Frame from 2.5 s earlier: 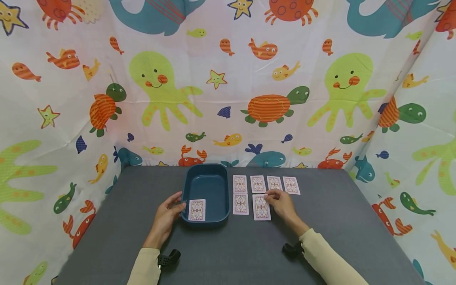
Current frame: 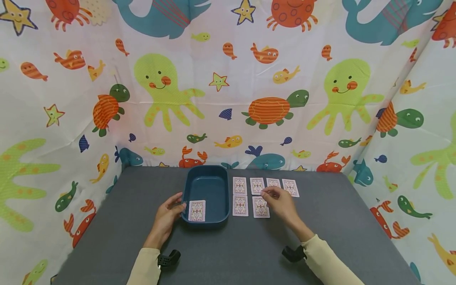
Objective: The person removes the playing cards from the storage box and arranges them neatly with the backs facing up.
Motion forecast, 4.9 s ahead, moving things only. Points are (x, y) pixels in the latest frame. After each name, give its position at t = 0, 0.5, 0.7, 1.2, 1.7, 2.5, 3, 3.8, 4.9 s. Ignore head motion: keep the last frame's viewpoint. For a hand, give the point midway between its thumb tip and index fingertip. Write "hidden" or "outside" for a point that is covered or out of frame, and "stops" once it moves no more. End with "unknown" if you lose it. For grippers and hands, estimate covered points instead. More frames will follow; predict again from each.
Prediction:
right hand: (263, 193) (249, 191) (242, 191) (224, 190) (209, 187) (201, 192) (202, 196) (203, 203) (204, 193)

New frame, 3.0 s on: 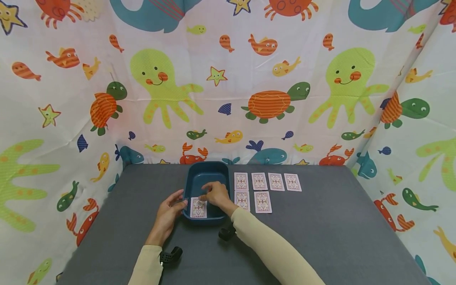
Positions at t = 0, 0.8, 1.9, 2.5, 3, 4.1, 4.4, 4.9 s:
playing card with red patterned back: (199, 207) (198, 207) (198, 202) (199, 195) (204, 192) (233, 196) (245, 198) (263, 200)
right hand: (203, 193) (205, 200) (205, 190) (206, 182) (213, 180) (241, 183) (252, 185) (269, 187)

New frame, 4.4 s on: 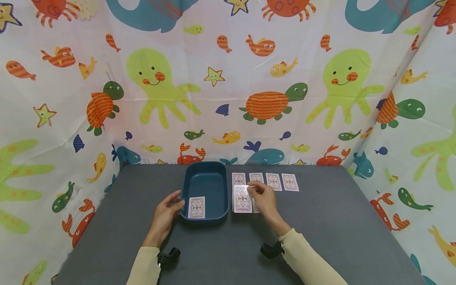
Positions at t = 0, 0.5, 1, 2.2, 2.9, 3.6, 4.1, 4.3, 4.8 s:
playing card with red patterned back: (243, 199) (260, 200) (274, 202) stops
right hand: (250, 185) (267, 187) (280, 189) (284, 191) (284, 193) (286, 184) (282, 178) (277, 179) (261, 178)

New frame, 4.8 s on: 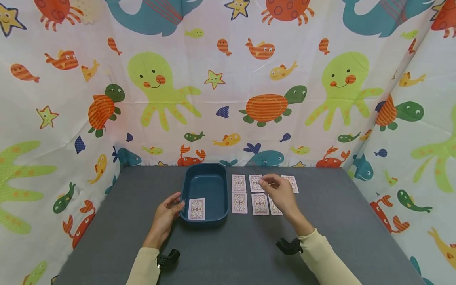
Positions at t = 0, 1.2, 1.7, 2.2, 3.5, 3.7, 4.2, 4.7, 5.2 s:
right hand: (261, 180) (219, 190) (206, 190) (200, 192) (202, 201) (203, 203) (202, 200) (201, 194) (203, 188)

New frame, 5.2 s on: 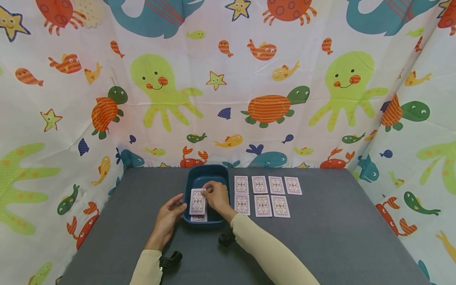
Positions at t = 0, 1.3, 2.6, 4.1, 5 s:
playing card with red patterned back: (198, 202) (211, 195) (264, 206) (299, 207) (297, 206)
right hand: (205, 189) (220, 182) (271, 193) (304, 194) (303, 193)

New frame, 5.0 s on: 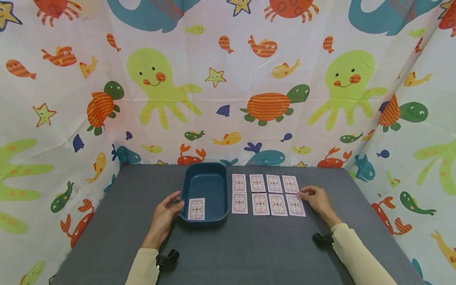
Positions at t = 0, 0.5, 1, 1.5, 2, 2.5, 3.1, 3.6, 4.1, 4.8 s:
right hand: (301, 192) (302, 187) (295, 178) (274, 177) (247, 186) (221, 191) (202, 190) (199, 193) (200, 196) (202, 204)

